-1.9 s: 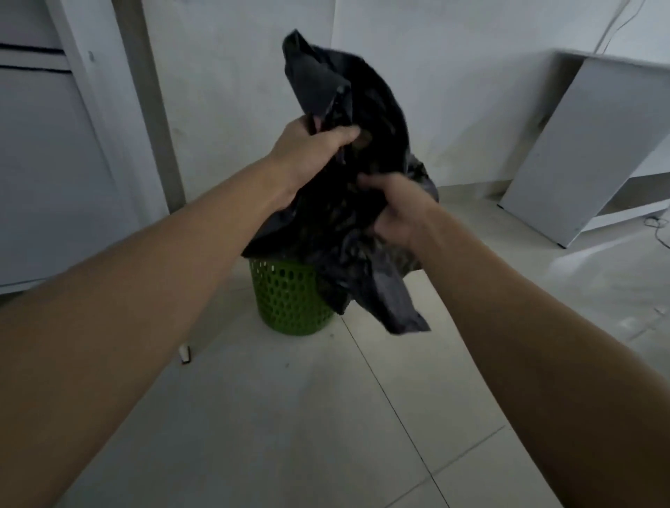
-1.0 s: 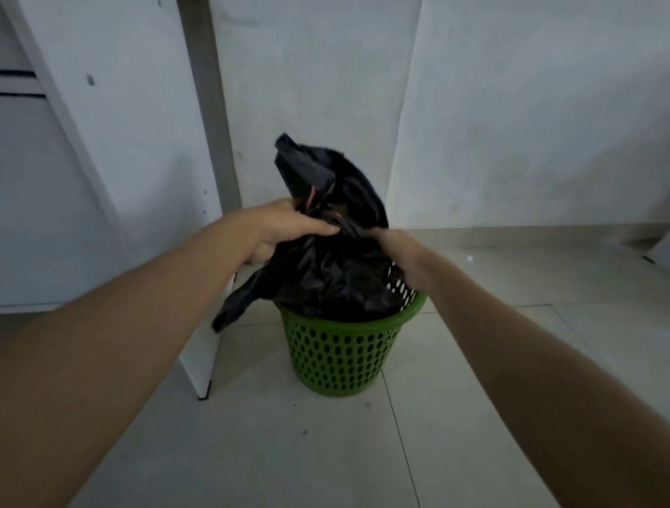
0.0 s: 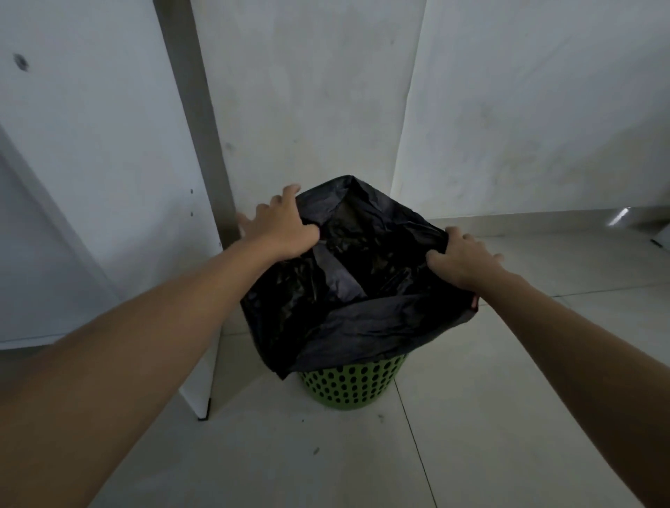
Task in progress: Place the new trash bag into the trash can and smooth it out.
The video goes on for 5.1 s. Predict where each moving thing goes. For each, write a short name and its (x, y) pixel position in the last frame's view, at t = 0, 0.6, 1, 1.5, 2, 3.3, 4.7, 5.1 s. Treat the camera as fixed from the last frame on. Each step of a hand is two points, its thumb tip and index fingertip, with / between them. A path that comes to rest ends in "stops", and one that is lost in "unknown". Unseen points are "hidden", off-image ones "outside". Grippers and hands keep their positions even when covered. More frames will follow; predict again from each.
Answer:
black plastic trash bag: (351, 281) (344, 271) (346, 287) (345, 298) (367, 288) (351, 310) (342, 300) (340, 306)
left hand: (311, 229)/(299, 188) (289, 206)/(286, 213) (286, 217)/(276, 223) (292, 231)/(289, 237) (377, 261)/(376, 248) (256, 363)/(261, 364) (324, 355)/(312, 353) (322, 349)/(311, 347)
right hand: (429, 254)/(449, 239) (416, 205)/(426, 215) (419, 242)/(421, 250) (395, 228)/(396, 233) (406, 253)/(400, 253) (425, 381)/(417, 374) (391, 341)/(393, 331) (376, 337)/(380, 334)

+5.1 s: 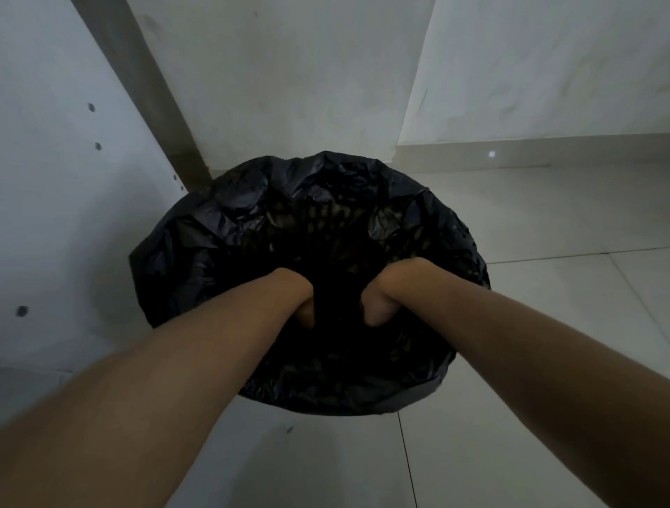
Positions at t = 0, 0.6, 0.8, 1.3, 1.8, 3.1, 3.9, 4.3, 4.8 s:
black plastic trash bag: (325, 272) (348, 270) (340, 272) (323, 279) (324, 294) (314, 306) (324, 306) (326, 291) (335, 279)
left hand: (299, 324)/(289, 316) (332, 295)/(327, 303) (360, 348)/(349, 363) (344, 349)/(344, 343) (290, 258)/(275, 238) (258, 161)/(254, 189) (193, 216)/(204, 245) (192, 219)/(196, 247) (189, 223)/(211, 246)
right hand: (364, 323)/(372, 311) (351, 356)/(360, 345) (356, 360)/(363, 335) (393, 316)/(405, 296) (409, 204)/(404, 201) (424, 209)/(420, 211) (450, 263)/(437, 259) (451, 297)/(442, 288) (453, 300)/(468, 297)

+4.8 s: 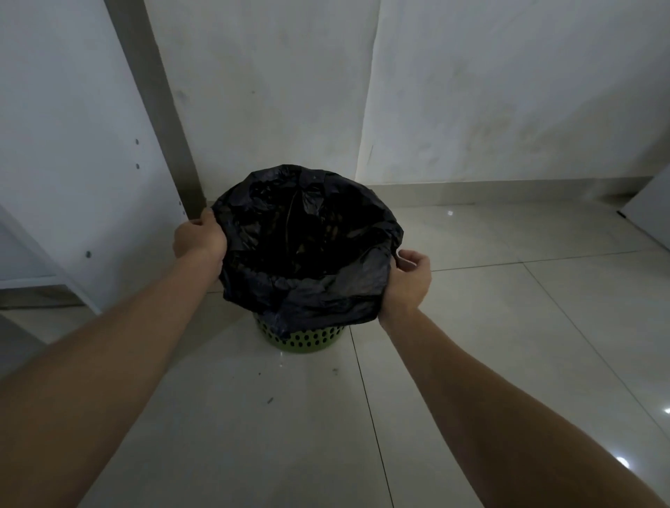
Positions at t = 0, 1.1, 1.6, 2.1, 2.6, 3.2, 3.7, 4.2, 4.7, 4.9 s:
black plastic trash bag: (306, 248) (291, 246) (289, 243) stops
left hand: (204, 210)/(216, 231) (196, 275)/(209, 278) (222, 290)/(214, 274) (252, 300)/(223, 273) (270, 302)/(266, 307) (293, 298)/(294, 304) (308, 301)/(318, 307) (306, 298)/(301, 302) (301, 305)/(304, 319) (307, 305)/(310, 320)
right hand: (387, 259)/(395, 255) (350, 274)/(347, 281) (343, 288)/(346, 289) (301, 305)/(330, 291) (304, 309)/(303, 303) (313, 308)/(306, 302) (314, 304)/(314, 308) (293, 331)/(310, 311) (305, 313)/(301, 317) (306, 316)/(306, 324)

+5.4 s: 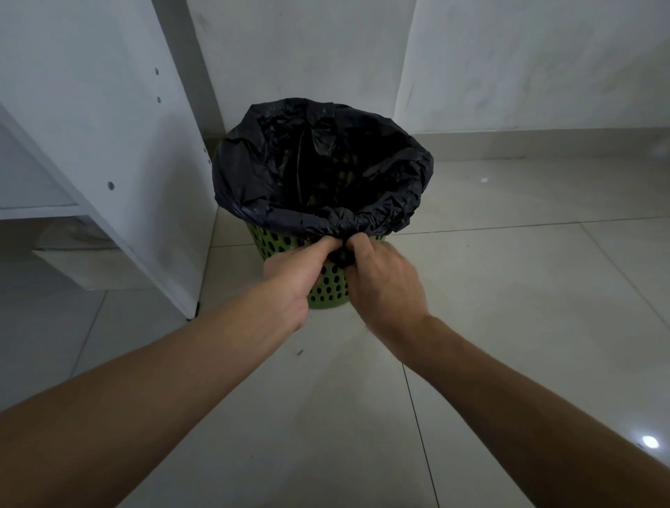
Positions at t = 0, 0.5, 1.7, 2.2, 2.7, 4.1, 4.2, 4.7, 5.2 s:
black plastic trash bag: (321, 171) (317, 170) (327, 157) (324, 156) (331, 154) (324, 184) (324, 184) (318, 181) (336, 200)
green perforated trash can: (327, 267) (327, 267) (318, 256) (309, 245) (311, 244) (331, 269) (330, 269) (329, 272) (333, 289)
left hand: (343, 235)/(330, 248) (333, 242)/(329, 252) (292, 206)/(292, 218) (266, 192)/(266, 199) (275, 186)/(283, 197) (278, 250)/(276, 239) (289, 252)/(293, 234) (357, 222)/(299, 250) (341, 242)/(327, 252)
right hand: (354, 259)/(353, 253) (326, 255)/(314, 255) (323, 222)/(295, 175) (312, 237)/(310, 206) (318, 234)/(294, 200) (393, 251)/(393, 224) (402, 245)/(404, 229) (378, 176)/(353, 165) (369, 183)/(362, 177)

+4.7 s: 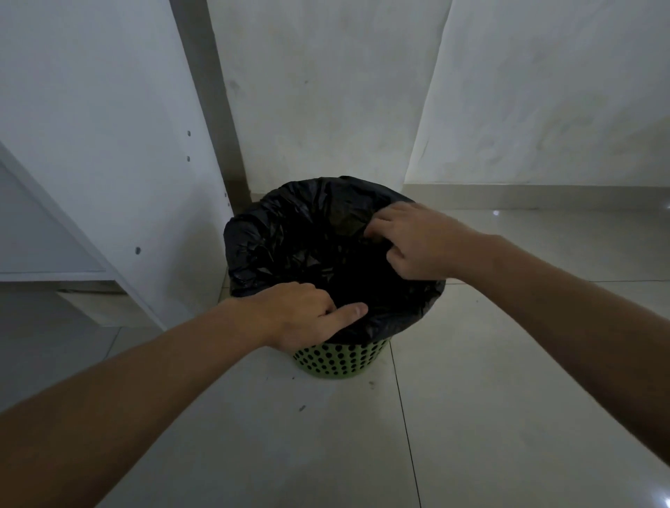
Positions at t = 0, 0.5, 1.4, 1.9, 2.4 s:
black plastic trash bag: (331, 257) (347, 264) (350, 249) (346, 232) (331, 209)
green perforated trash can: (337, 348) (340, 355) (343, 344) (349, 311) (339, 281)
left hand: (366, 308)/(309, 327) (350, 314)/(336, 322) (393, 345)/(385, 332) (318, 295)/(335, 262) (307, 242)/(307, 252)
right hand: (389, 251)/(366, 235) (380, 244)/(374, 237) (375, 310)/(375, 318) (409, 260)/(423, 270) (368, 243)/(371, 253)

